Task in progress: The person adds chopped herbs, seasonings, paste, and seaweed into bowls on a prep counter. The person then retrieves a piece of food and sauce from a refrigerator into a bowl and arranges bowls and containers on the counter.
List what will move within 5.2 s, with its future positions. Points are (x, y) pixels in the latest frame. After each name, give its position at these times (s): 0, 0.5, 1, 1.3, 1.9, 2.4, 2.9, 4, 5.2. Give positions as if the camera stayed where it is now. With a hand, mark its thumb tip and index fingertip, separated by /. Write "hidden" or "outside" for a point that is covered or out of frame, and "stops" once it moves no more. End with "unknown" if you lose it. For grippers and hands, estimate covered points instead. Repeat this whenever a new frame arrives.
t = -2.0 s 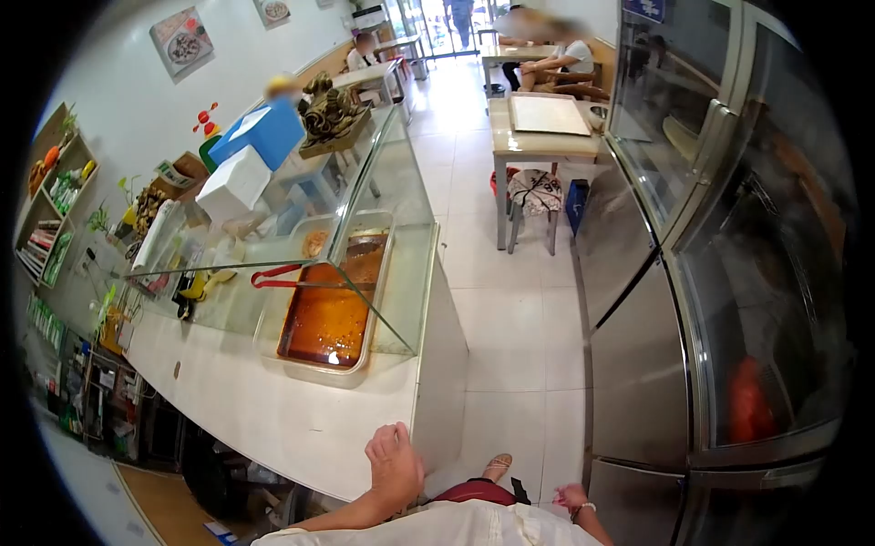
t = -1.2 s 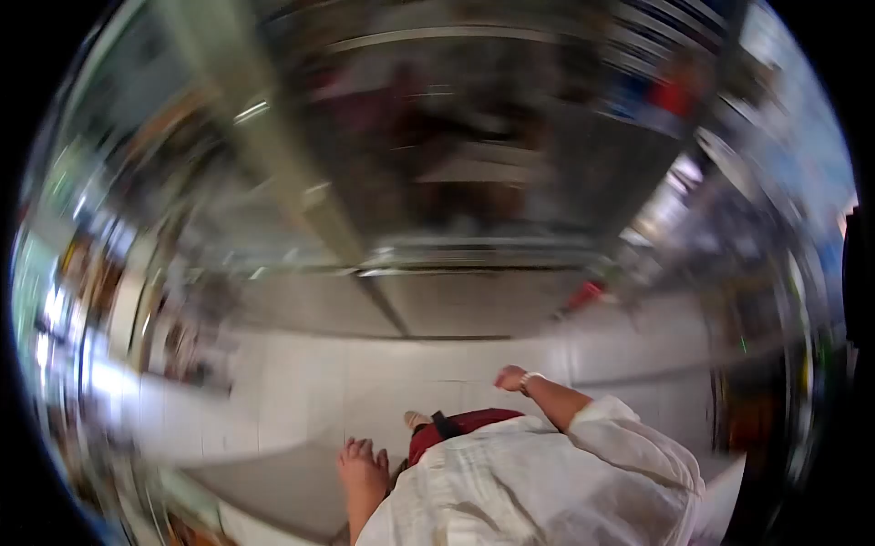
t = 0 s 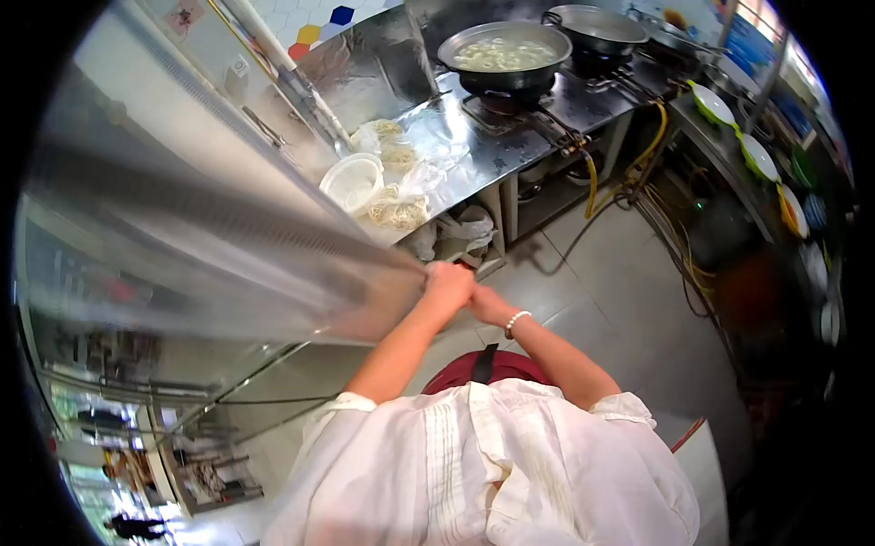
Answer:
clear plastic bag of noodles: (398, 210) (398, 210) (398, 210) (398, 210) (398, 210) (397, 207) (400, 219) (401, 139) (368, 131)
clear plastic bag of noodles: (401, 161) (401, 161) (391, 146) (397, 159) (386, 151) (395, 162) (416, 166) (406, 111) (362, 107)
clear plastic bag of noodles: (381, 134) (381, 134) (381, 134) (381, 134) (363, 136) (369, 147) stops
clear plastic door curtain with gray edge: (232, 246) (262, 372) stops
left hand: (461, 292)/(460, 288) (433, 257)/(434, 264) (414, 146)/(395, 142) (415, 165)/(404, 157) (411, 160)/(400, 151) (389, 208)/(364, 208) (384, 215)/(380, 209) (385, 131)/(383, 131) (336, 125)/(330, 128)
right hand: (459, 299)/(455, 289) (503, 231)/(501, 231) (463, 148)/(460, 149) (393, 123)/(394, 111) (362, 118)/(357, 121) (399, 163)/(395, 140) (421, 168)/(419, 168) (415, 130)/(408, 138) (387, 117)/(389, 135)

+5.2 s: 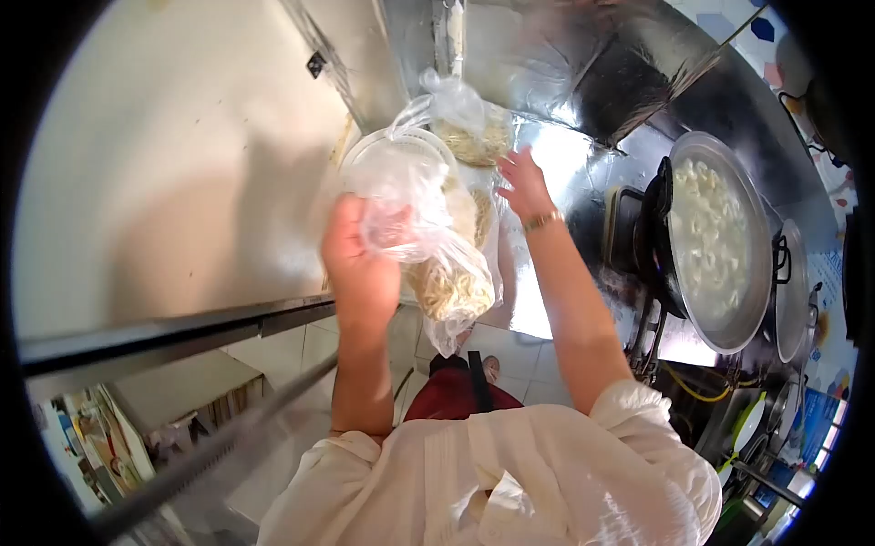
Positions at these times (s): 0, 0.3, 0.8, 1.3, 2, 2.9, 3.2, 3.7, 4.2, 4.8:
clear plastic bag of noodles: (446, 277) (477, 304) (453, 256) (463, 267) (476, 282) (476, 282) (476, 282) (476, 282) (476, 282) hidden
clear plastic door curtain with gray edge: (191, 403) (191, 403) (117, 423) (133, 266) (210, 429) hidden hidden hidden hidden hidden
left hand: (402, 214)/(383, 220) (467, 257)/(468, 258) outside unknown
right hand: (524, 146)/(505, 155) (495, 265)/(491, 243) (480, 295)/(497, 273) (420, 351)/(436, 331) (499, 428)/(512, 403) (699, 433)/(696, 426) (714, 410)/(703, 410) (738, 387)/(734, 390) (755, 382)/(755, 377) (768, 417)/(765, 413)

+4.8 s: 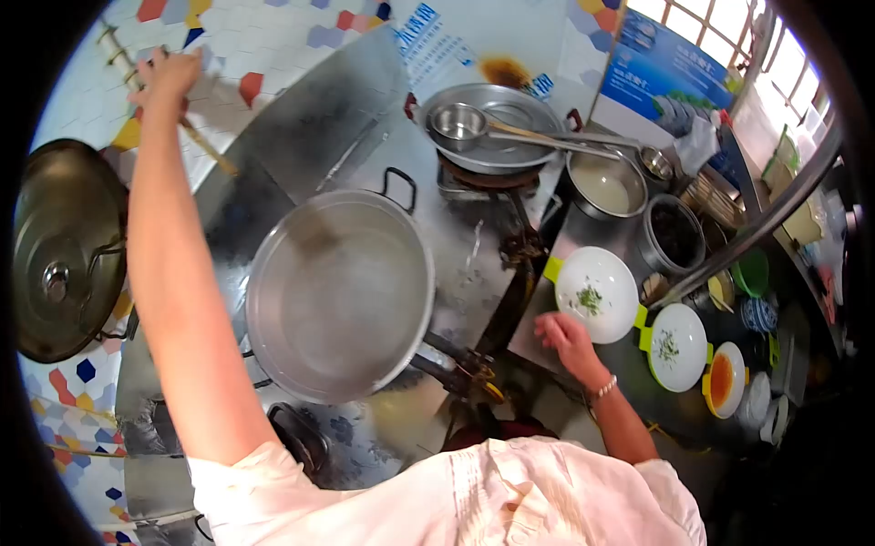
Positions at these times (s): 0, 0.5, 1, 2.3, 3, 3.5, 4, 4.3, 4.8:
white bowls in clear plastic wrap: (756, 397) (756, 397) (756, 397) (757, 398) (765, 410) (768, 410) (764, 408) (772, 410) (765, 408)
left hand: (197, 51)/(174, 52) (518, 326)/(521, 337) (623, 329)/(632, 320) (760, 410)/(757, 396) (764, 423)/(763, 409) (765, 422)/(759, 412) (757, 433)/(751, 426) (770, 412)/(773, 396) (758, 415)/(757, 401)
right hand: (549, 323)/(540, 327) (547, 284)/(539, 276) (622, 377)/(632, 341) (778, 435)/(775, 430) (775, 447)/(775, 440) (777, 450)/(775, 447) (761, 412)/(761, 403) (769, 412)/(770, 403) (770, 423)/(776, 418)

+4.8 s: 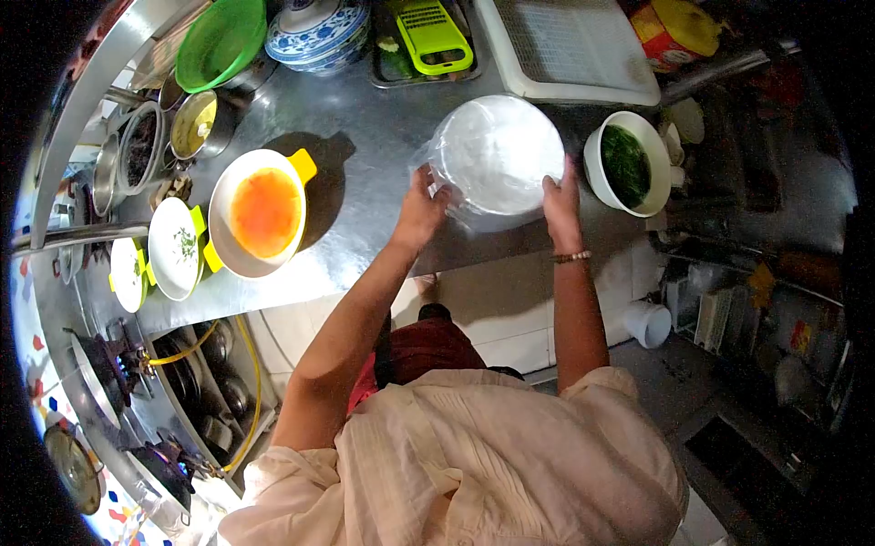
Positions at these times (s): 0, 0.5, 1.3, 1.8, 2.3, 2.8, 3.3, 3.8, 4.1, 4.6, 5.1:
white bowls in clear plastic wrap: (499, 156) (489, 158) (492, 159) (458, 182) (454, 187) (485, 150) (404, 138) (355, 135) stops
left hand: (446, 191)/(430, 165) (417, 232)/(405, 211) (351, 298)/(352, 284) (273, 337)/(274, 320) (264, 372)/(264, 356) (260, 343)/(260, 331) (256, 323)/(255, 312) (231, 333)/(234, 323) (211, 330)/(214, 321) (205, 335)/(208, 329) (207, 348)/(213, 344)
right hand: (543, 177)/(565, 156) (546, 161)/(566, 135) (543, 188)/(579, 175) (437, 207)/(438, 195) (404, 220)/(401, 222) (472, 167)/(464, 162) (411, 184)/(402, 178) (386, 204)/(372, 213) (247, 227)/(248, 236) (159, 106)/(163, 106) (191, 84)/(197, 80)

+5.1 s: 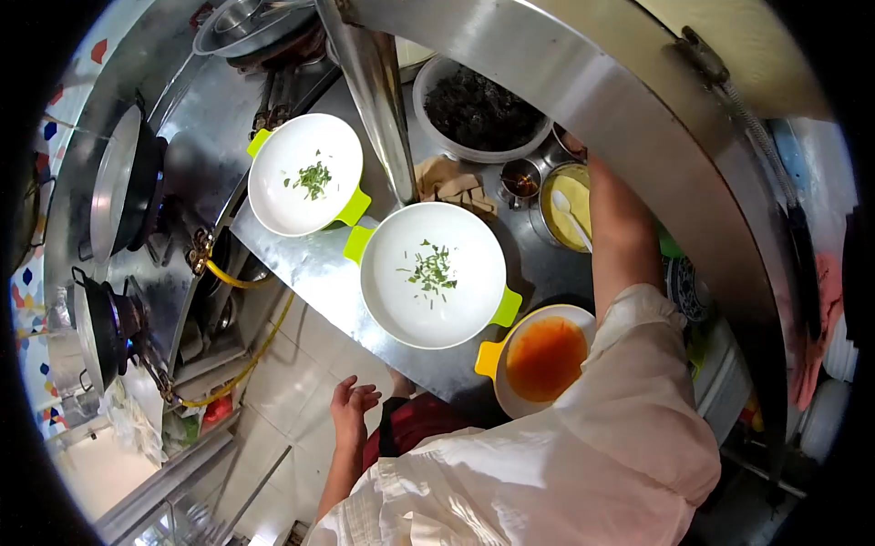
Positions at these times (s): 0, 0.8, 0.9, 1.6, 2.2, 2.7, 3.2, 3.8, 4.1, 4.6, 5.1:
left hand: (359, 388)/(355, 377) (374, 389)/(374, 380) (374, 389)/(375, 380) (320, 377)/(326, 367) (262, 379)/(268, 370) (255, 367)/(260, 358) (165, 413)/(168, 411) (161, 379)/(161, 377) (163, 378)/(164, 377) (162, 394)/(168, 394) (161, 395)/(166, 393)
right hand: (567, 116)/(570, 119) (574, 106)/(580, 102) (578, 105)/(577, 103) (332, 188)/(326, 196) (277, 130)/(277, 131) (293, 125)/(295, 124) (342, 89)/(338, 85) (256, 97)/(257, 88) (250, 109)/(251, 98) (227, 113)/(228, 104) (212, 126)/(215, 114)

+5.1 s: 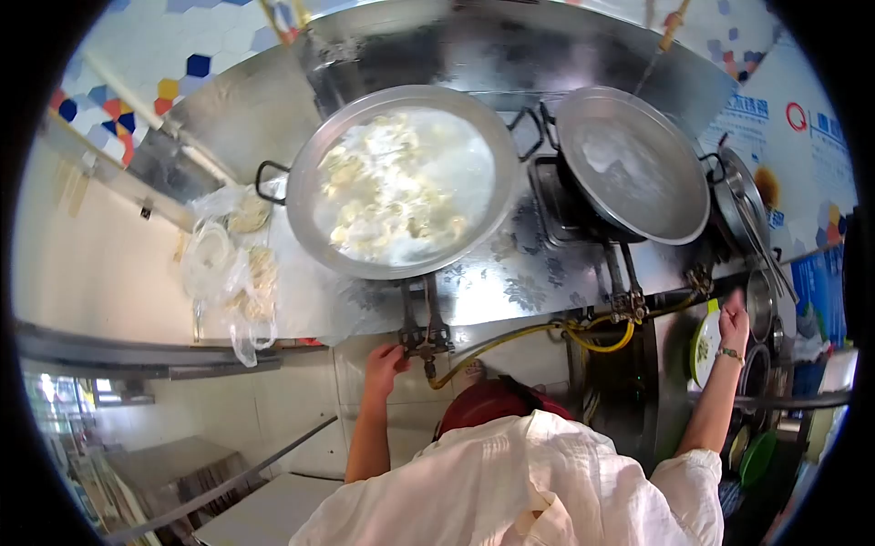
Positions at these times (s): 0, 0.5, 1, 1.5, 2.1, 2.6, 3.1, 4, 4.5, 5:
left hand: (399, 348)/(403, 348) (378, 347)/(385, 356) (527, 395)/(527, 402) (609, 418)/(605, 422) (622, 403)/(619, 406) (638, 404)/(636, 406) (700, 419)/(696, 422) (839, 307)/(837, 313) (807, 367)/(805, 368) (690, 450)/(687, 447)
right hand: (732, 297)/(733, 287) (746, 308)/(745, 300) (751, 346)/(749, 340) (742, 358)/(737, 353) (745, 372)/(740, 365) (734, 448)/(736, 440) (721, 445)/(722, 440) (738, 476)/(736, 470) (739, 462)/(738, 461) (738, 445)/(738, 443)

